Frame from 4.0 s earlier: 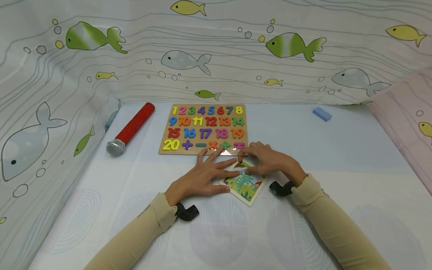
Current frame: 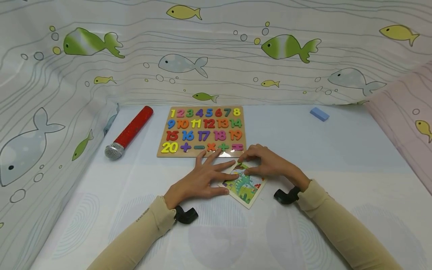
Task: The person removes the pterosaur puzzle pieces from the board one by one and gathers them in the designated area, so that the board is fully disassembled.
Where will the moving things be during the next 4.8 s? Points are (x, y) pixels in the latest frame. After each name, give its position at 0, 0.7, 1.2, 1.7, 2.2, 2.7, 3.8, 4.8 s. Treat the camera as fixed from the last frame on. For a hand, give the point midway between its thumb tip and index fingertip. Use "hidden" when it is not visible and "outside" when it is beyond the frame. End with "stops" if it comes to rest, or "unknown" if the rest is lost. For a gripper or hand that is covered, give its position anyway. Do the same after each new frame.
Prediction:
brown and green corner puzzle piece: (241, 167) (241, 166) (241, 166) (241, 164) (245, 158) (248, 153) (259, 141) (260, 140)
right hand: (238, 170) (238, 169) (237, 168) (237, 165) (241, 157) (246, 152) (256, 139) (255, 141)

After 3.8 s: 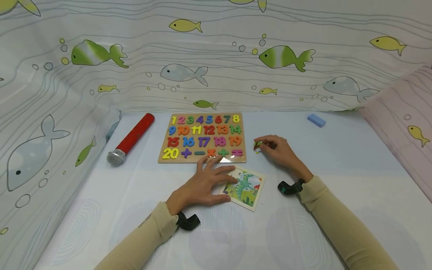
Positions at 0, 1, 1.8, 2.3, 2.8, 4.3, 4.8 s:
brown and green corner puzzle piece: (258, 146) (258, 145) (260, 142) (260, 138) (260, 135) (258, 129) (258, 128)
right hand: (254, 144) (254, 146) (256, 144) (258, 140) (257, 136) (257, 128) (258, 127)

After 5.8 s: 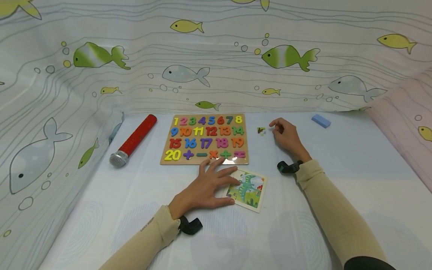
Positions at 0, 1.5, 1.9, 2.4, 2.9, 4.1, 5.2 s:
right hand: (270, 128) (249, 159) (248, 161) (246, 166) (242, 176) (242, 174) (241, 178)

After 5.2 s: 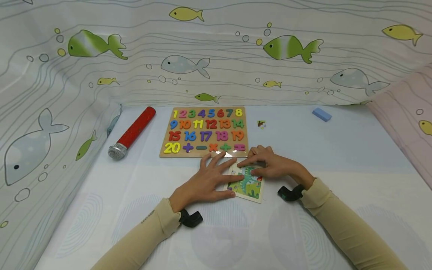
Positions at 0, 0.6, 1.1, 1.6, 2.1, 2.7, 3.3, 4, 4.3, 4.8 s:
light blue and teal puzzle piece: (247, 170) (247, 171) (247, 170) (247, 170) (247, 165) (248, 160) (251, 153) (265, 141) (273, 135) (278, 129)
right hand: (241, 172) (242, 172) (241, 172) (242, 170) (242, 164) (243, 157) (249, 151) (263, 140) (272, 134) (277, 127)

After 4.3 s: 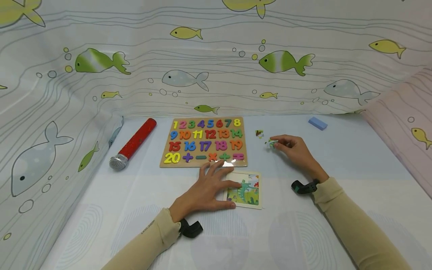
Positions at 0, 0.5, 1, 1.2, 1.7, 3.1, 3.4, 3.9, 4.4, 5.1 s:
light blue and teal puzzle piece: (270, 143) (275, 137) (274, 134) stops
right hand: (269, 142) (274, 135) (273, 132) (273, 131) (273, 130) (272, 132) (272, 131) (276, 126) (274, 138) (256, 168)

